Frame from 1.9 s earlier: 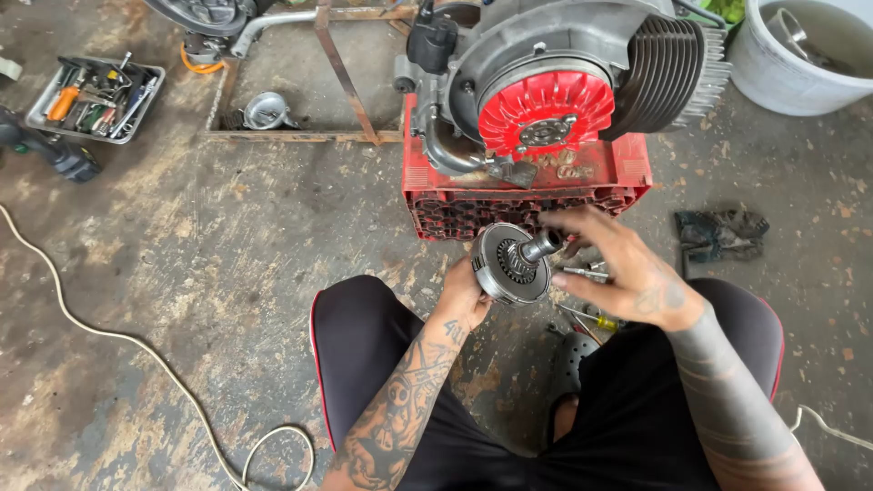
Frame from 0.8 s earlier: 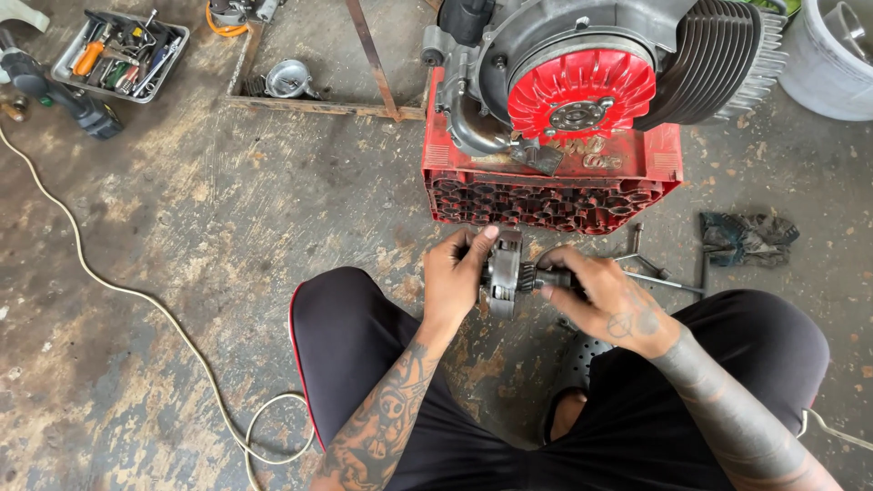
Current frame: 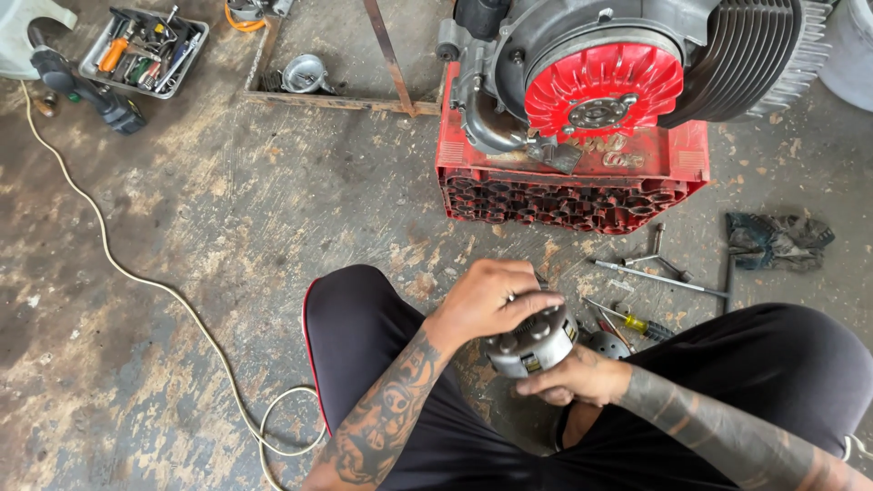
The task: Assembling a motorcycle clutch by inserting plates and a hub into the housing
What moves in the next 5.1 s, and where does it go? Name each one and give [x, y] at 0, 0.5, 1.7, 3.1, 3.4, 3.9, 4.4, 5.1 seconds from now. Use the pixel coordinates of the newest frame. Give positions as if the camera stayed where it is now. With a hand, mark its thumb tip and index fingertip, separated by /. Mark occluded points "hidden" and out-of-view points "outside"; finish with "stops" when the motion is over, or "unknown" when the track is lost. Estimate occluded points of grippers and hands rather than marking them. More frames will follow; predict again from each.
round metal clutch assembly with geared hub: [529, 341] [576, 252] [592, 255] [559, 282] [570, 280] [545, 342] [567, 249] [533, 302]
left hand: [551, 298]/[539, 298] [564, 265]/[543, 212] [575, 276]/[565, 227] [535, 280]/[521, 236] [562, 269]/[546, 229] [535, 327]/[585, 312] [565, 233]/[561, 196] [555, 275]/[574, 259]
right hand: [528, 389]/[513, 374] [595, 270]/[599, 254] [596, 285]/[597, 252] [582, 248]/[585, 264] [570, 291]/[585, 290] [525, 402]/[522, 382] [580, 256]/[596, 271] [499, 333]/[515, 361]

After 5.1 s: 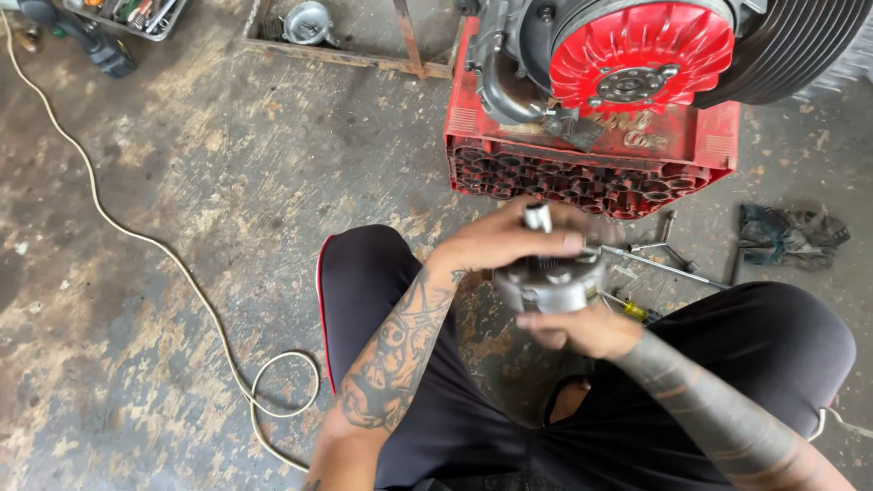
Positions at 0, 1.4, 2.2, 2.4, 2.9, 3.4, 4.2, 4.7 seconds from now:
round metal clutch assembly with geared hub: [551, 280] [606, 214] [563, 223] [564, 232] [533, 234] [536, 229] [572, 267] [537, 249]
left hand: [581, 253]/[597, 236] [582, 209]/[576, 168] [547, 196]/[545, 170] [548, 205]/[549, 177] [513, 210]/[533, 193] [554, 213]/[589, 209] [521, 203]/[539, 236] [510, 220]/[524, 208]
right hand: [513, 310]/[527, 338] [568, 258]/[573, 235] [573, 239]/[584, 230] [570, 255]/[582, 243] [573, 293]/[579, 273] [508, 294]/[575, 174] [554, 335]/[624, 207] [557, 307]/[572, 183]

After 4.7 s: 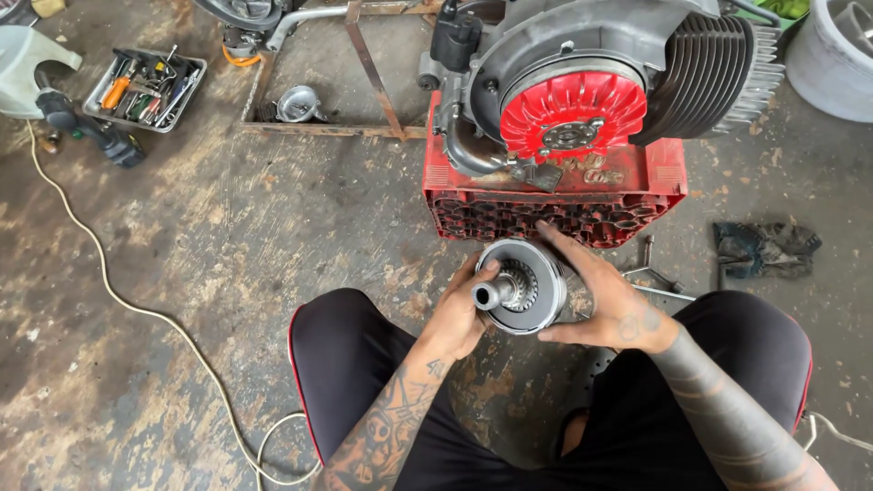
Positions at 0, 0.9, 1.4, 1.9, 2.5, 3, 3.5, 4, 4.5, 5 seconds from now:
round metal clutch assembly with geared hub: [520, 286] [557, 267] [535, 274] [543, 277] [547, 286] [533, 274] [529, 272] [516, 264] [508, 286] [519, 300]
left hand: [493, 261]/[507, 250] [527, 265]/[499, 247] [504, 244]/[508, 218] [508, 259]/[508, 221] [512, 265]/[516, 237] [515, 256]/[518, 233] [513, 258]/[518, 231] [498, 253]/[500, 225] [483, 258]/[495, 235] [504, 279]/[516, 258]
right hand: [542, 341]/[545, 225] [573, 251]/[570, 245] [548, 287]/[550, 249] [572, 250]/[571, 219] [569, 265]/[576, 243] [534, 312]/[561, 227] [528, 282]/[555, 231] [602, 258]/[570, 232] [561, 267]/[540, 251] [574, 277]/[522, 276]

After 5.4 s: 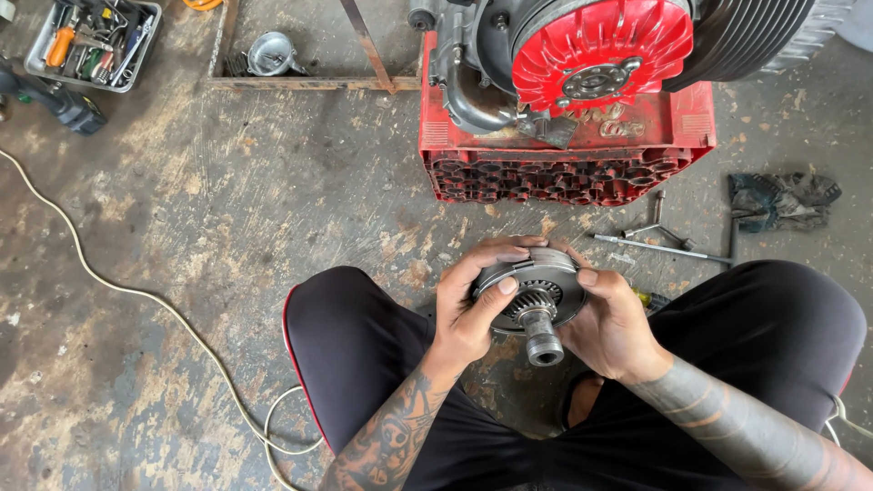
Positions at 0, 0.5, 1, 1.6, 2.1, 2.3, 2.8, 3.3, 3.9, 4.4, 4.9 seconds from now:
round metal clutch assembly with geared hub: [531, 293] [525, 270] [527, 268] [530, 273] [531, 269] [527, 265] [524, 264] [527, 263] [534, 271] [545, 280] [553, 296]
thin wire retaining ring: hidden hidden hidden hidden hidden hidden hidden hidden [536, 267] [546, 277] [558, 292]
left hand: [517, 280]/[529, 256] [509, 262]/[517, 237] [523, 267]/[523, 240] [522, 270]/[526, 241] [522, 268]/[518, 230] [515, 265]/[507, 225] [509, 255]/[500, 222] [504, 246]/[504, 218] [507, 236]/[516, 212] [522, 242]/[534, 226] [537, 256]/[546, 245]
right hand: [586, 279]/[541, 242] [545, 317]/[562, 231] [533, 313]/[572, 229] [539, 320]/[565, 235] [535, 311]/[574, 240] [530, 320]/[594, 215] [514, 284]/[553, 226] [513, 275]/[554, 225] [573, 245]/[561, 224] [552, 239]/[554, 229] [562, 244]/[560, 246]

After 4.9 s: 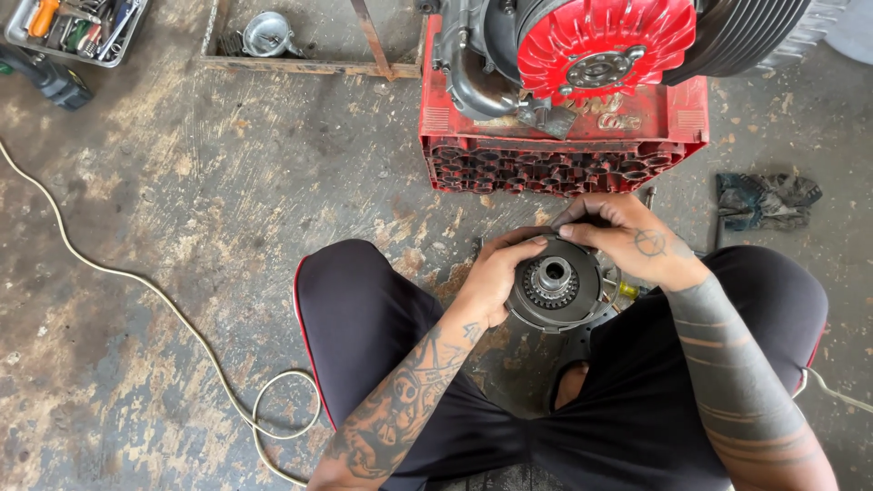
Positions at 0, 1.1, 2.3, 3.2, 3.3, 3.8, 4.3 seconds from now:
round metal clutch assembly with geared hub: [554, 282] [479, 266] [524, 276] [498, 277] [496, 281] [511, 280] [518, 287]
thin wire retaining ring: [557, 280] [563, 233] hidden [532, 262] stops
left hand: [538, 243]/[546, 233] [446, 228]/[465, 235] [512, 238]/[521, 233] [456, 247]/[484, 247] [453, 249]/[487, 252] [476, 257]/[496, 258] [490, 260]/[508, 268]
right hand: [566, 230]/[563, 233] [594, 220]/[596, 210] [530, 238]/[502, 254] [535, 250]/[510, 276] [536, 257]/[516, 289] [542, 296]/[542, 214] [515, 341]/[520, 225]

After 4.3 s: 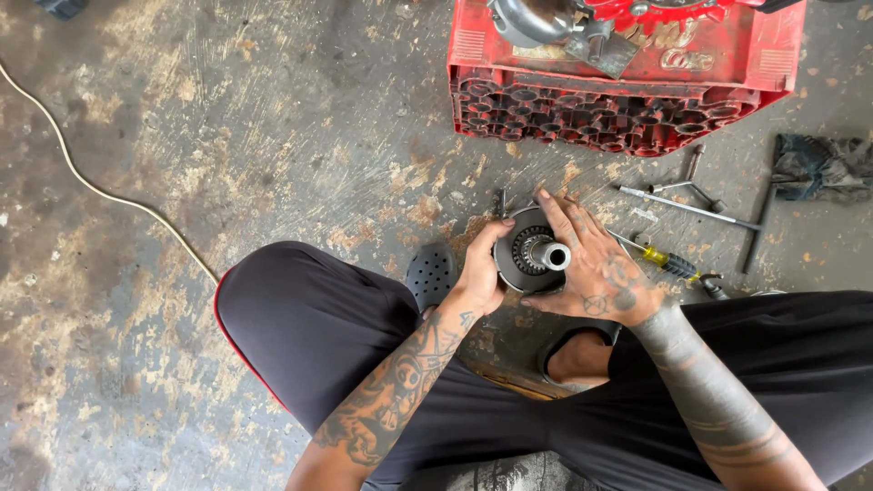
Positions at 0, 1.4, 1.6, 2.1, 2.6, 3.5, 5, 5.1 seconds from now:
round metal clutch assembly with geared hub: [533, 251] [425, 214] [421, 225] [458, 216] [495, 230] [506, 243] [437, 215] [436, 216]
dark tabbed clutch friction plate: [533, 251] [544, 207] [541, 203] [514, 181] stops
steel clutch plate with inner teeth: hidden [426, 214] [423, 225] [459, 216] [496, 230] [505, 243] [560, 193] [545, 186]
left hand: [505, 219]/[524, 228] [372, 203]/[400, 191] [373, 214]/[397, 204] [410, 192]/[443, 184] [457, 194]/[489, 200] [489, 209]/[505, 203] [389, 195]/[413, 186] [392, 196]/[414, 188]
right hand: [525, 309]/[542, 183] [555, 186]/[561, 189] [548, 194]/[554, 191] [511, 176]/[514, 145] [491, 289]/[498, 175] [500, 272]/[510, 198] [579, 195]/[588, 186] [565, 188]/[573, 180]

